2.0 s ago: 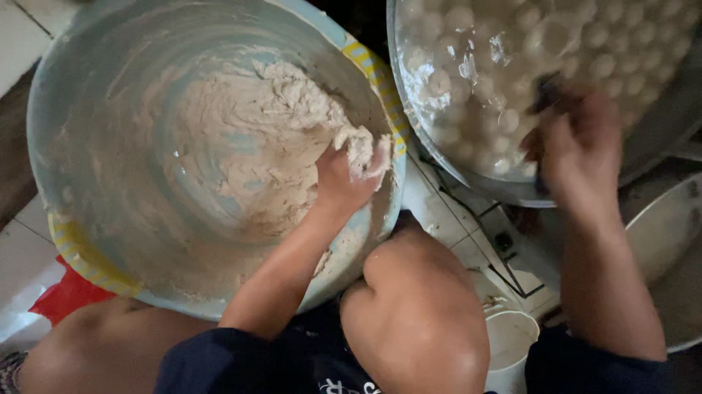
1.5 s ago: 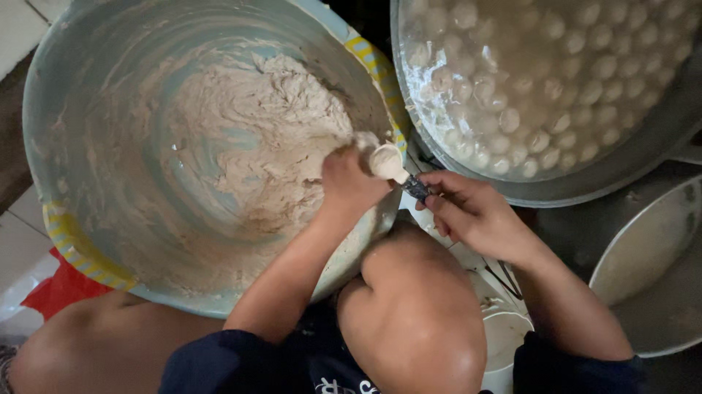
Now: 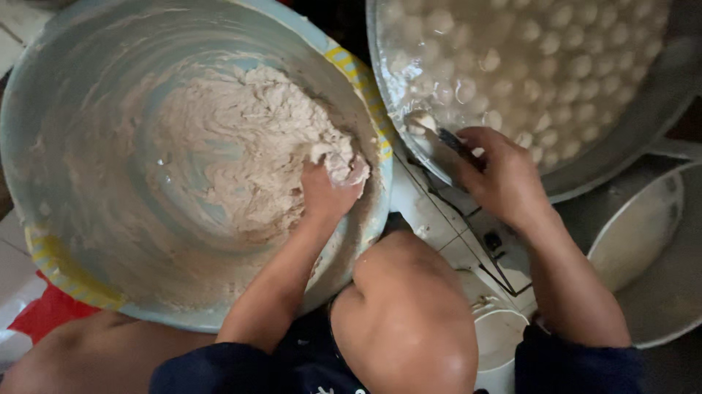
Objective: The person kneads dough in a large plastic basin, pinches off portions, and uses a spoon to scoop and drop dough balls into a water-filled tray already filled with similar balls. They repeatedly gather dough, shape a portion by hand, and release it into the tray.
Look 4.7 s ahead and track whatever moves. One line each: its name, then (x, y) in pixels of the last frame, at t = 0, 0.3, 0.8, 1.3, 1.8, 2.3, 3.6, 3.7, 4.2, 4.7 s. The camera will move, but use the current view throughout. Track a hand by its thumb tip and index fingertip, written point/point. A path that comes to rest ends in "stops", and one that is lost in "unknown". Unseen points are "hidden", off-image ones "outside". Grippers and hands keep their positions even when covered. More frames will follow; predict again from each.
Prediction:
spoon with black handle: (444, 137) (425, 171) (402, 169) (547, 53) (376, 165) (364, 231) (477, 301) (470, 301) (473, 289) (489, 283)
mass of pale sticky dough: (267, 148) (263, 147) (268, 142) (310, 163) (281, 164) (281, 146) (266, 147) (265, 148) (268, 150) (280, 163)
left hand: (360, 161)/(354, 154) (372, 170)/(363, 178) (320, 166)/(310, 154) (328, 143)/(315, 127) (251, 113)/(225, 81) (289, 220)/(288, 218) (203, 181)/(224, 183) (202, 183)/(223, 185) (206, 186)/(224, 187) (172, 181)/(186, 188)
right hand: (457, 161)/(462, 135) (439, 194)/(437, 168) (424, 190)/(412, 164) (521, 80)/(523, 51) (427, 217)/(411, 172) (420, 290)/(395, 219) (468, 299)/(473, 301) (460, 301)/(473, 301) (466, 295)/(484, 293) (481, 292)/(486, 285)

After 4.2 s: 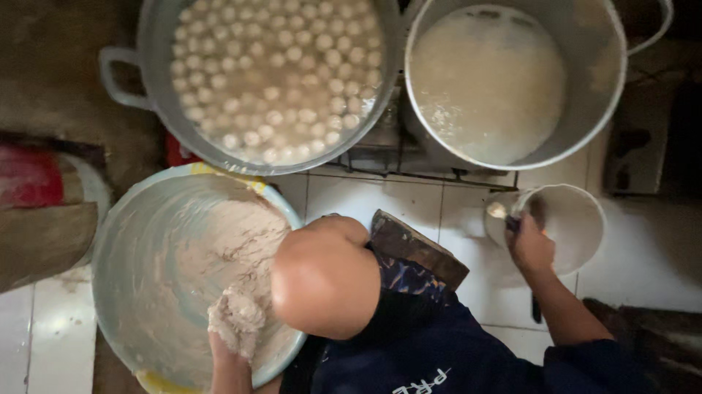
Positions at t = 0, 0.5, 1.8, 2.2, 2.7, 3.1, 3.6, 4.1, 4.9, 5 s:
large light blue plastic basin with yellow handles: (200, 279) (200, 279) (200, 279) (200, 279) (200, 279) (200, 279) (200, 279) (211, 270) (219, 274) (228, 278)
spoon with black handle: (509, 220) (509, 203) hidden hidden hidden hidden (339, 244) hidden hidden hidden
mass of pale sticky dough: (246, 250) (253, 251) (268, 239) (248, 247) (249, 262) (248, 259) (246, 247) (247, 243) (257, 244) (263, 246)
left hand: (223, 299)/(234, 292) (196, 309)/(207, 308) (235, 270)/(240, 260) (218, 286)/(220, 268) (238, 272)/(232, 252) (209, 281)/(218, 263) (230, 273)/(226, 264) (252, 278)/(237, 264) (331, 268)/(324, 269) (339, 272)/(332, 272)
right hand: (508, 229)/(522, 214) (510, 217)/(509, 207) (348, 248)/(353, 245) (382, 248)/(388, 247) (481, 205)/(482, 216) (506, 159)/(507, 153) (339, 252)/(337, 244) (319, 237)/(315, 230) (286, 226)/(282, 221) (297, 230)/(294, 226)

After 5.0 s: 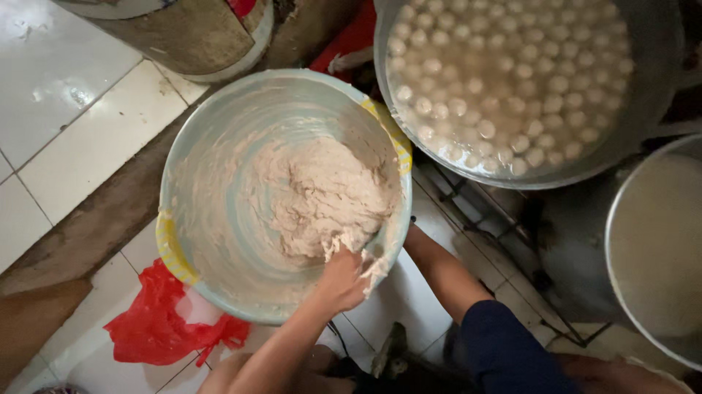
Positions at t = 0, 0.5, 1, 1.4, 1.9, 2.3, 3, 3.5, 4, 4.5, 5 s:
large light blue plastic basin with yellow handles: (285, 197) (371, 271) (402, 284) (390, 277) (400, 276) (396, 272) (398, 271) (407, 281) (417, 285) (414, 291) (425, 297)
spoon with black handle: hidden hidden hidden (577, 320) (663, 341) outside (602, 363) (492, 340) (528, 313) (533, 320) (602, 371)
mass of pale sticky dough: (329, 197) (402, 267) (420, 271) (427, 270) (428, 265) (424, 263) (422, 260) (418, 262) (437, 259) (431, 258) (388, 244)
left hand: (372, 276)/(363, 269) (455, 368)/(446, 349) (449, 352)/(446, 341) (405, 312)/(405, 304) (423, 306)/(412, 293) (420, 314)/(412, 301) (408, 300)/(400, 288) (394, 284)/(391, 280) (425, 279)/(420, 274) (401, 283)/(404, 271) (341, 263)/(334, 251)
right hand: (355, 207)/(355, 201) (433, 288)/(432, 284) (518, 307)/(518, 304) (623, 342)/(615, 331) (649, 356)/(642, 330) outside/(639, 386) (583, 379)/(565, 375) (489, 349)/(522, 323) (521, 318)/(551, 290) (533, 327)/(559, 300) (604, 370)/(594, 366)

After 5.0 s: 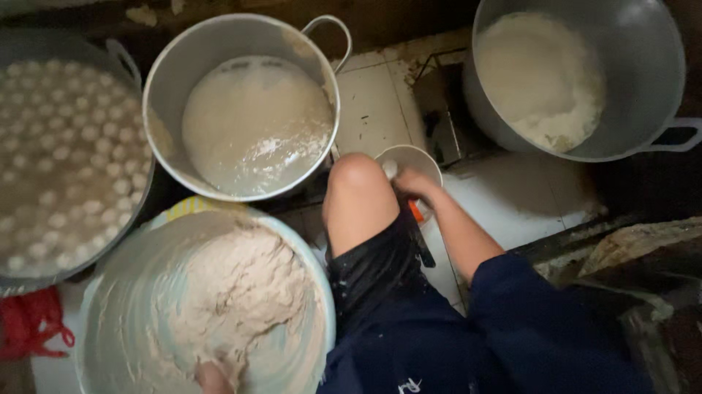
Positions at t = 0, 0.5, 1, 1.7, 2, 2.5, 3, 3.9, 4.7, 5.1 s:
spoon with black handle: (394, 178) hidden hidden hidden (280, 123) (287, 225) (292, 142) (296, 148) (296, 208) (292, 149)
mass of pale sticky dough: (247, 287) (261, 282) (265, 273) (242, 269) (223, 280) (225, 280) (227, 280) (271, 265) (234, 273) (230, 272)
left hand: (235, 343)/(223, 343) (298, 287)/(292, 288) (217, 329)/(216, 341) (300, 252)/(283, 247) (280, 231)/(274, 232) (299, 227)/(287, 231) (293, 224)/(290, 236) (274, 283)/(253, 294) (306, 228)/(290, 230) (290, 224)/(291, 234)
right hand: (391, 178)/(392, 181) (373, 200)/(377, 200) (397, 188)/(399, 187) (343, 103)/(339, 82) (299, 133)/(289, 121) (303, 217)/(288, 213) (314, 153)/(303, 144) (313, 147)/(299, 138) (313, 199)/(299, 195) (309, 157)/(301, 147)

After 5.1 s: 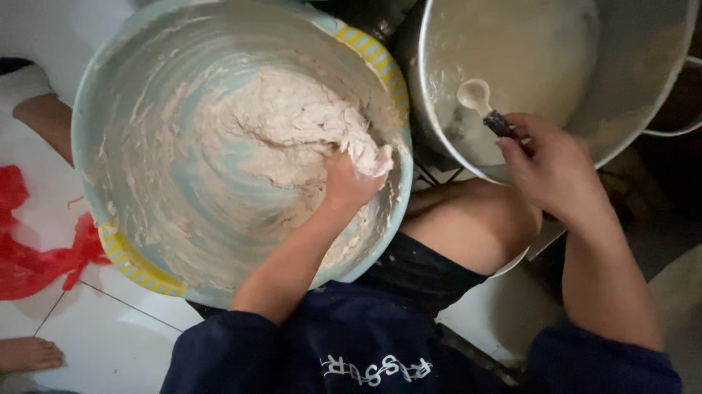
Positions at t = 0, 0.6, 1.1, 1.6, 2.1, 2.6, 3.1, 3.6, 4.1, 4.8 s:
spoon with black handle: (491, 117) (437, 162) (518, 99) (423, 176) (499, 120) (433, 174) (495, 127) (428, 176) (501, 106) (430, 165)
mass of pale sticky dough: (296, 123) (302, 134) (299, 119) (299, 120) (295, 118) (292, 120) (295, 122) (301, 129) (312, 140) (298, 119)
left hand: (388, 153)/(376, 158) (310, 152)/(292, 145) (366, 159)/(362, 151) (404, 167)/(395, 156) (387, 154)/(376, 153) (398, 167)/(388, 155) (392, 160)/(383, 157) (347, 145)/(338, 134) (310, 217)/(304, 210) (405, 165)/(397, 155)
right hand: (496, 146)/(498, 124) (464, 184)/(450, 151) (517, 128)/(525, 110) (445, 199)/(432, 170) (503, 150)/(501, 125) (458, 191)/(442, 164) (497, 161)/(498, 132) (455, 196)/(440, 162) (511, 130)/(521, 95) (450, 193)/(445, 162)

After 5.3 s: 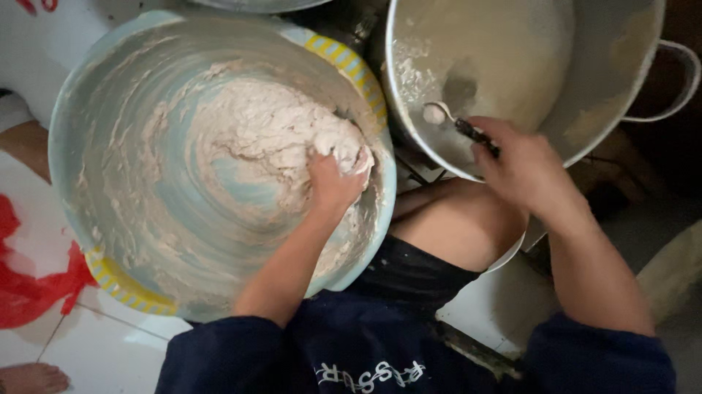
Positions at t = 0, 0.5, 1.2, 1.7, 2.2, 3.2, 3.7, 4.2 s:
spoon with black handle: (461, 126) (409, 183) (446, 162) (443, 145) (501, 84) (482, 114) (413, 181) (488, 104)
mass of pale sticky dough: (280, 129) (279, 134) (278, 134) (299, 143) (299, 139) (291, 134) stops
left hand: (367, 151)/(355, 148) (392, 173)/(383, 165) (388, 170)/(375, 166) (278, 134)/(250, 140) (358, 139)/(342, 122) (371, 151)/(363, 155) (386, 173)/(373, 158) (376, 162)/(367, 163)
right hand: (476, 148)/(474, 117) (428, 204)/(417, 173) (458, 187)/(452, 152) (463, 170)/(450, 136) (501, 115)/(512, 94) (486, 140)/(491, 113) (439, 195)/(420, 174) (492, 133)/(496, 108)

